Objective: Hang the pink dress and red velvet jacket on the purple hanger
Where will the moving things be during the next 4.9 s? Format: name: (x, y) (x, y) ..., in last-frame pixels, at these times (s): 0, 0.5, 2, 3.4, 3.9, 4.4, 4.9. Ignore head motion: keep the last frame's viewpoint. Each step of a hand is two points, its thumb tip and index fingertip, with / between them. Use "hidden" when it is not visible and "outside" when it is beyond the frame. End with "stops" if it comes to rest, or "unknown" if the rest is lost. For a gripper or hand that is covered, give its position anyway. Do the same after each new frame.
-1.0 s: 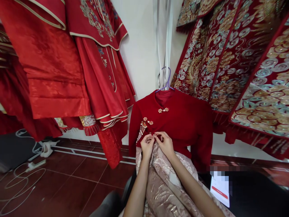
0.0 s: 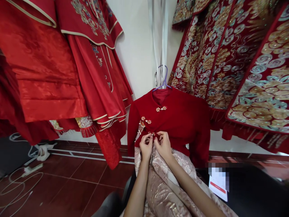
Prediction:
red velvet jacket: (168, 121) (168, 121) (170, 121) (172, 120) (172, 120) (164, 126) (174, 104)
left hand: (152, 137)/(152, 134) (153, 137)/(152, 135) (148, 122)/(149, 120) (161, 108)/(162, 107) (167, 110)/(166, 110) (153, 106)/(154, 98) (129, 101)/(130, 99)
right hand: (158, 138)/(158, 134) (158, 138)/(156, 135) (163, 139)/(163, 137) (162, 139)/(162, 136) (161, 140)/(161, 137) (164, 107)/(171, 96) (204, 106)/(201, 97)

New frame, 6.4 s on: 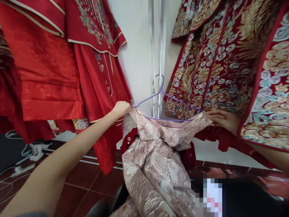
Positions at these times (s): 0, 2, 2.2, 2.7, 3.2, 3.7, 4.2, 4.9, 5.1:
pink brocade dress: (158, 166) (158, 177) (158, 180) (157, 179) (159, 172) (159, 174) (157, 171) stops
left hand: (131, 107)/(127, 109) (137, 111)/(138, 113) (137, 111)/(137, 113) (138, 112)/(139, 113) (146, 116)/(146, 117) (147, 116)/(147, 117) (134, 117)/(135, 119) (120, 118)/(124, 115) (120, 117)/(124, 115)
right hand: (208, 117)/(206, 114) (215, 121)/(215, 115) (216, 121)/(219, 116) (218, 123)/(223, 116) (190, 100)/(195, 96) (183, 101)/(185, 102) (178, 101)/(177, 101) (180, 101)/(178, 99) (180, 101)/(178, 99)

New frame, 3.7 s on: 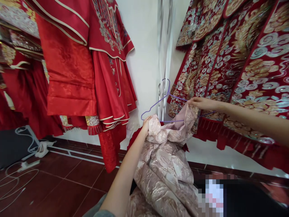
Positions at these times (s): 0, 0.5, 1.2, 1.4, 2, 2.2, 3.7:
pink brocade dress: (165, 166) (165, 162) (168, 163) (168, 162) (172, 158) (170, 158) (166, 158)
left hand: (153, 115)/(153, 117) (140, 116)/(142, 118) (128, 117)/(131, 114) (127, 116)/(132, 114) (135, 107)/(139, 108) (134, 107)/(136, 108) (145, 129)/(141, 127)
right hand: (187, 102)/(189, 104) (182, 103)/(181, 102) (184, 102)/(182, 101) (185, 102)/(182, 101) (184, 101)/(182, 101) (181, 102)/(181, 103) (199, 138)/(196, 134)

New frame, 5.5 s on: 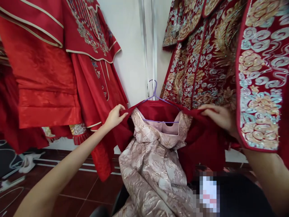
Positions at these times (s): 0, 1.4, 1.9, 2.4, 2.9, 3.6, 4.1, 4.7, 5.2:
red velvet jacket: (192, 133) (162, 133) (162, 133) (162, 132) (162, 133) (163, 132) (163, 132) (164, 124) (161, 121)
left hand: (128, 113)/(126, 111) (149, 120)/(149, 118) (148, 121)/(149, 121) (149, 121)/(149, 120) (150, 123)/(150, 122) (151, 121)/(150, 122) (154, 126)/(153, 122) (143, 130)/(146, 131) (153, 136)/(155, 130)

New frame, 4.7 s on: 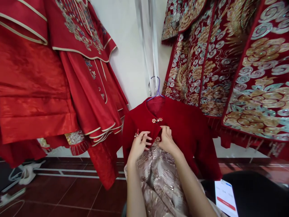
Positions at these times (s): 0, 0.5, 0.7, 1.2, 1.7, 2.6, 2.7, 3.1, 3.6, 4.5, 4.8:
left hand: (148, 134)/(151, 134) (160, 140)/(161, 132) (157, 141)/(160, 136) (138, 138)/(135, 132) (140, 138)/(140, 134) (140, 136)/(140, 133) (141, 136)/(140, 133) (139, 137)/(137, 134) (138, 147)/(140, 141) (144, 147)/(140, 145) (144, 143)/(141, 142)
right hand: (159, 141)/(159, 130) (170, 128)/(172, 126) (150, 142)/(148, 137) (147, 143)/(145, 138) (147, 136)/(143, 132) (144, 133)/(140, 130) (144, 134)/(140, 130) (149, 134)/(145, 132) (164, 147)/(161, 147) (163, 153)/(160, 150) (163, 153)/(160, 151)

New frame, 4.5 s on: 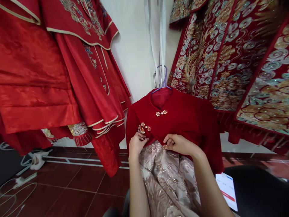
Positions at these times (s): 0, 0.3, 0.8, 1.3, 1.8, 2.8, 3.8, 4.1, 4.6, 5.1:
left hand: (147, 140)/(143, 138) (147, 136)/(144, 135) (148, 144)/(147, 141) (149, 147)/(146, 140) (146, 148)/(146, 144) (151, 146)/(150, 143) (149, 147)/(146, 142) (146, 147)/(144, 142) (151, 147)/(149, 145) (151, 146)/(149, 145)
right hand: (167, 147)/(164, 144) (167, 147)/(164, 145) (158, 145)/(156, 144) (152, 140)/(152, 139) (153, 147)/(151, 147) (152, 144)/(147, 141) (153, 142)/(150, 138) (170, 127)/(167, 126) (155, 143)/(153, 142) (154, 144)/(152, 143)

